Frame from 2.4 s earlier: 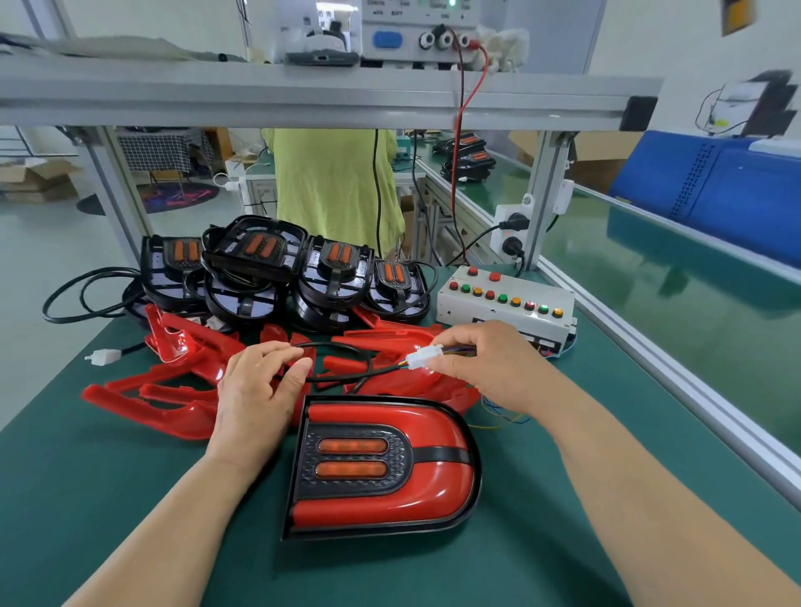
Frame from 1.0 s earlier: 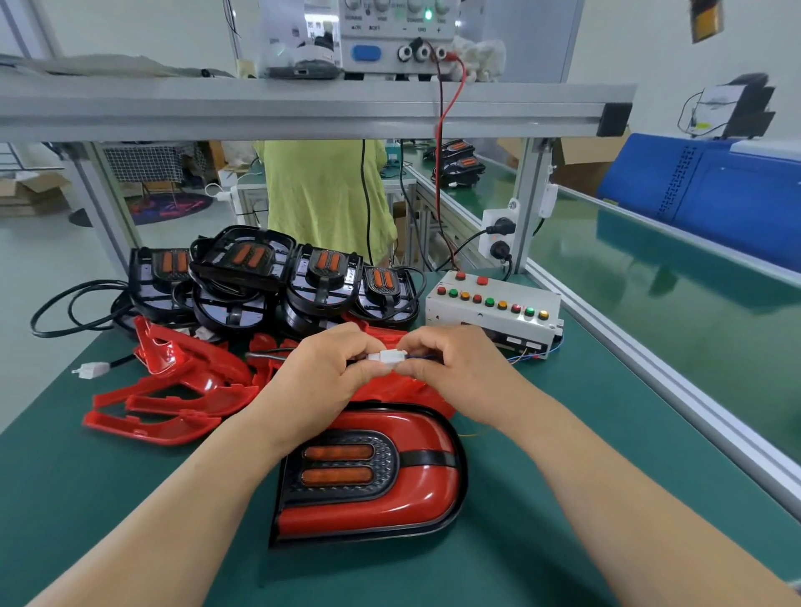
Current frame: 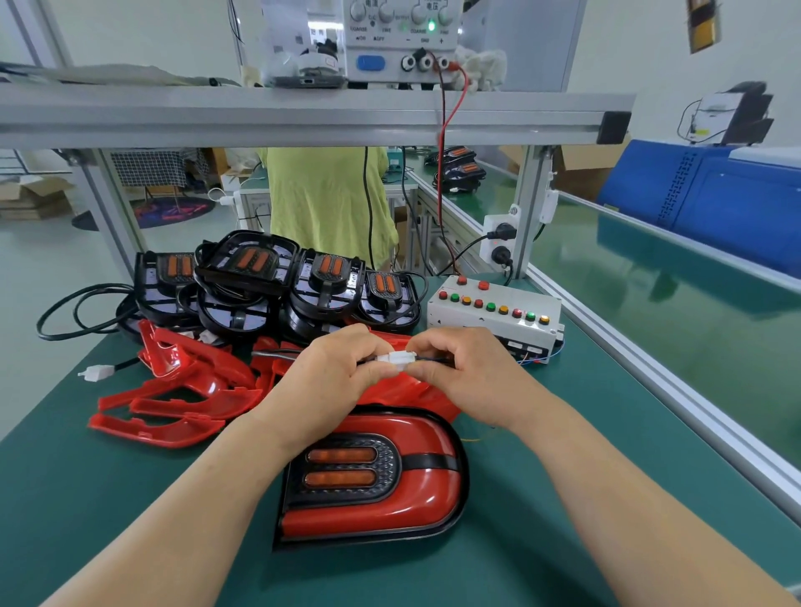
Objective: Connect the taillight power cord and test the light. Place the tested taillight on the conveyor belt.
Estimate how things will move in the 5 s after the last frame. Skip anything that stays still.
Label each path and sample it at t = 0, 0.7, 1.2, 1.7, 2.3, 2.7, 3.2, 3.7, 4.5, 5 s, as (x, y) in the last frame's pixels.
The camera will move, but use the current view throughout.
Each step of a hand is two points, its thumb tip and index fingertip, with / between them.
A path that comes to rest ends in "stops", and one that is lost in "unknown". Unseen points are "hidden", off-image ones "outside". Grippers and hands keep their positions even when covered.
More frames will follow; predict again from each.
red and black taillight with cord: (372, 476) (372, 476) (372, 476) (369, 453) (388, 211) (358, 277) (467, 287) (649, 302) outside outside
colored test wires with white connector: (418, 357) (463, 371) stops
left hand: (396, 362)/(397, 367) (367, 377)/(347, 393) (352, 377)/(311, 398) (371, 368)/(357, 397) (323, 172)/(377, 207) (310, 243)/(335, 279) (402, 242)/(421, 278) (579, 323)/(588, 312) outside outside
right hand: (404, 365)/(400, 357) (463, 387)/(472, 367) (428, 526)/(449, 555) (443, 472)/(458, 498) (430, 295)/(405, 302) (470, 265)/(421, 282) (511, 270)/(476, 270) (694, 283)/(655, 282) outside outside

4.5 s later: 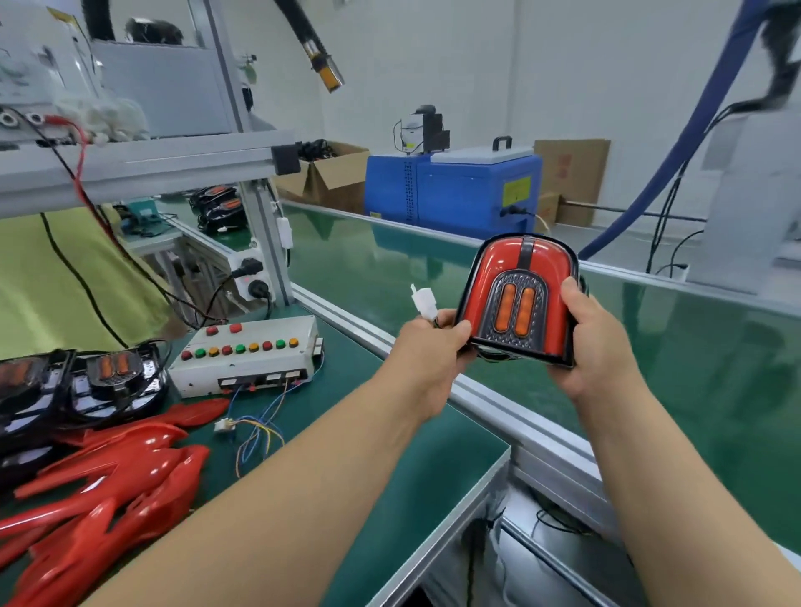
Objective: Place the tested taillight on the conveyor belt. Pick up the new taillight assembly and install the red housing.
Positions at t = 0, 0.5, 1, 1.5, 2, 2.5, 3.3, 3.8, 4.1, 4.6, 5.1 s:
red and black taillight with cord: (518, 300) (637, 329) (680, 378) (680, 384) (681, 386) (684, 386) (713, 387) (713, 387) (713, 387) hidden hidden
left hand: (467, 330)/(473, 323) (575, 349)/(583, 341) (626, 387)/(617, 384) (588, 371)/(588, 378) (625, 366)/(628, 374) (624, 369)/(636, 374) (517, 348)/(535, 358) (360, 367)/(382, 367) (254, 396)/(278, 389) (92, 492)/(98, 468) outside
right hand: (562, 279)/(539, 278) (706, 314)/(680, 311) (747, 372)/(716, 364) (751, 392)/(723, 397) (757, 402)/(766, 379) (757, 406)/(763, 368) (773, 364)/(767, 332) (589, 333)/(576, 306) (360, 359)/(336, 345) (190, 439)/(149, 417) (30, 466)/outside

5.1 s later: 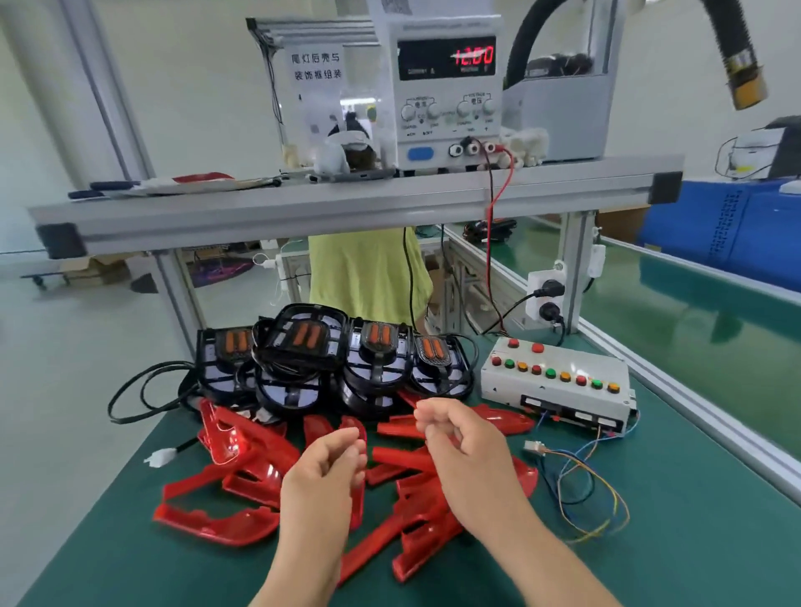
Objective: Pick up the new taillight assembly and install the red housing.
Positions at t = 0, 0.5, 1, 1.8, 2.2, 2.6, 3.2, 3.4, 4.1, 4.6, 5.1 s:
black taillight assembly with exposed LED board: (304, 338) (304, 338) (304, 338) (301, 334) (379, 367) (424, 393) (401, 406) (388, 414) (357, 452) (409, 539) (435, 549)
left hand: (352, 451)/(360, 433) (326, 449)/(329, 430) (312, 343)/(318, 366) (300, 370)/(318, 373) (349, 411)/(373, 417) (304, 389)/(318, 416) (318, 343)/(324, 386) (316, 384)/(325, 392) (345, 387)/(361, 385) (424, 459)/(440, 451) (457, 454)/(455, 469)
right hand: (428, 427)/(409, 409) (384, 436)/(367, 408) (393, 426)/(385, 404) (393, 424)/(390, 402) (381, 404)/(381, 386) (441, 379)/(406, 378) (414, 389)/(379, 389) (403, 395)/(370, 397) (387, 396)/(368, 396) (457, 470)/(434, 437) (489, 457)/(438, 451)

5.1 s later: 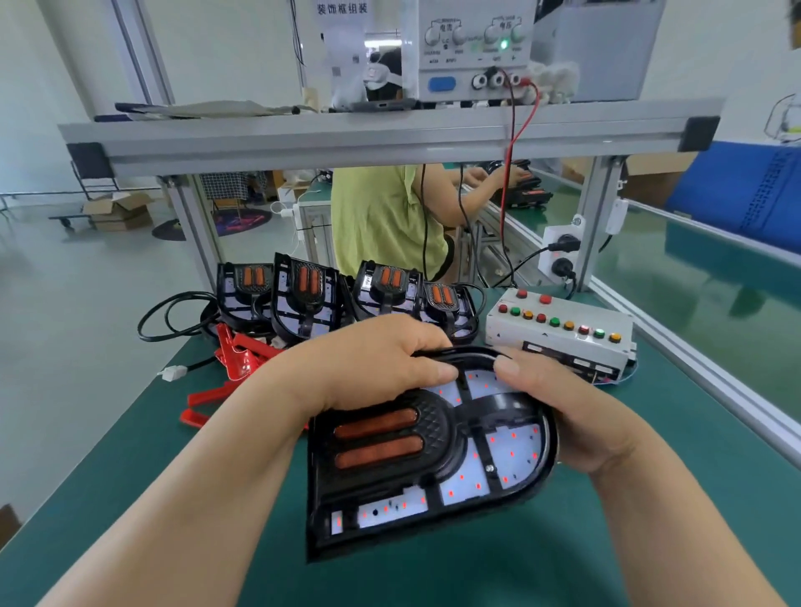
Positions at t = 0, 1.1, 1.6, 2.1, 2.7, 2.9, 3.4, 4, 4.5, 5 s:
black taillight assembly with exposed LED board: (428, 448) (454, 470) (450, 466) (452, 449) (452, 460) (458, 440) stops
curved red housing piece: hidden hidden hidden hidden (436, 392) (464, 446) (474, 472) stops
left hand: (454, 370)/(451, 382) (361, 356)/(359, 364) (351, 392)/(345, 372) (387, 387)/(392, 389) (380, 423)/(395, 395) (396, 471)/(417, 438) (411, 485)/(438, 460) (407, 489)/(438, 461) (403, 494)/(438, 469) (398, 494)/(436, 464)
right hand: (483, 371)/(438, 371) (482, 407)/(470, 411) (486, 400)/(472, 403) (489, 395)/(482, 400) (491, 404)/(489, 381) (497, 392)/(497, 378) (502, 383)/(490, 380) (507, 385)/(489, 373) (502, 401)/(486, 376) (502, 399)/(471, 394)

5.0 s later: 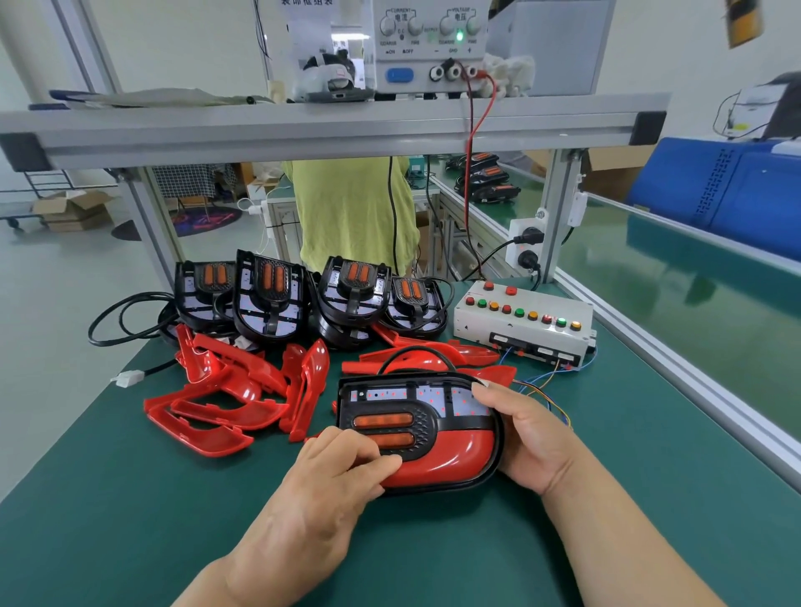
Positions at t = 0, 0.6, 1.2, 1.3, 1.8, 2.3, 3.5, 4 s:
black taillight assembly with exposed LED board: (419, 429) (420, 429) (419, 427) (421, 415) (420, 410) (417, 415) (408, 418) (409, 420)
curved red housing piece: (438, 462) (441, 460) (431, 463) (428, 450) stops
left hand: (363, 489)/(400, 457) (367, 486)/(403, 457) (387, 480)/(392, 430) (369, 442)/(354, 388) (355, 432)/(376, 446) (355, 437)/(375, 441) (379, 465)/(387, 440) (367, 472)/(398, 442)
right hand: (465, 389)/(437, 386) (449, 406)/(442, 378) (454, 447)/(444, 372) (455, 437)/(449, 365) (453, 433)/(449, 363) (449, 436)/(444, 367) (463, 388)/(439, 376) (462, 390)/(438, 376)

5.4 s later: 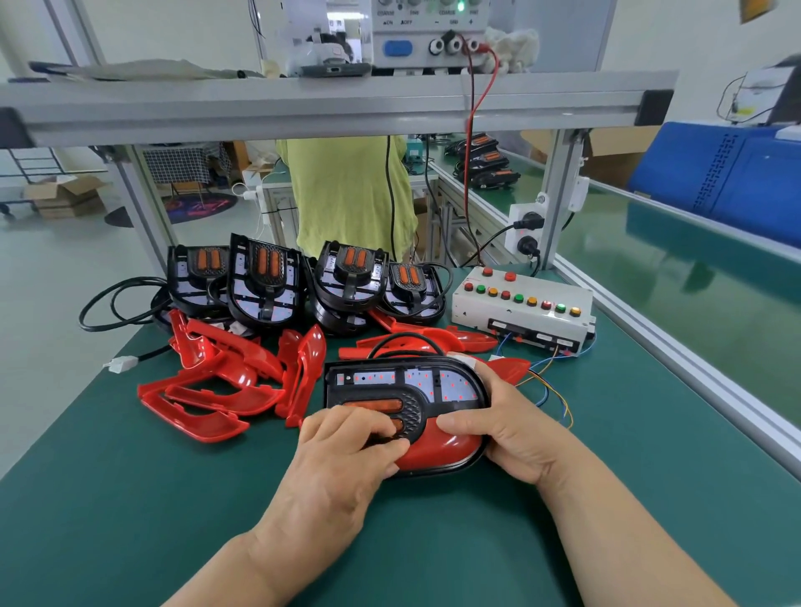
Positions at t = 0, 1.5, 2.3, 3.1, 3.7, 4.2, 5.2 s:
black taillight assembly with exposed LED board: (405, 413) (405, 407) (403, 410) (389, 403) (383, 406) (396, 413) (400, 421)
curved red housing piece: (425, 451) (415, 442) (411, 444) (395, 445) (389, 447) (404, 450) (409, 455)
curved red housing piece: (192, 418) (192, 418) (192, 418) (192, 418) (192, 418) (192, 418) (212, 406)
left hand: (384, 464)/(405, 443) (359, 446)/(366, 435) (355, 447)/(359, 439) (334, 442)/(348, 428) (330, 441)/(347, 421) (348, 455)/(341, 462) (199, 424)/(222, 414)
right hand: (437, 435)/(433, 365) (437, 423)/(432, 361) (447, 444)/(430, 367) (444, 455)/(422, 357) (431, 444)/(415, 380) (451, 435)/(418, 380) (455, 431)/(422, 372)

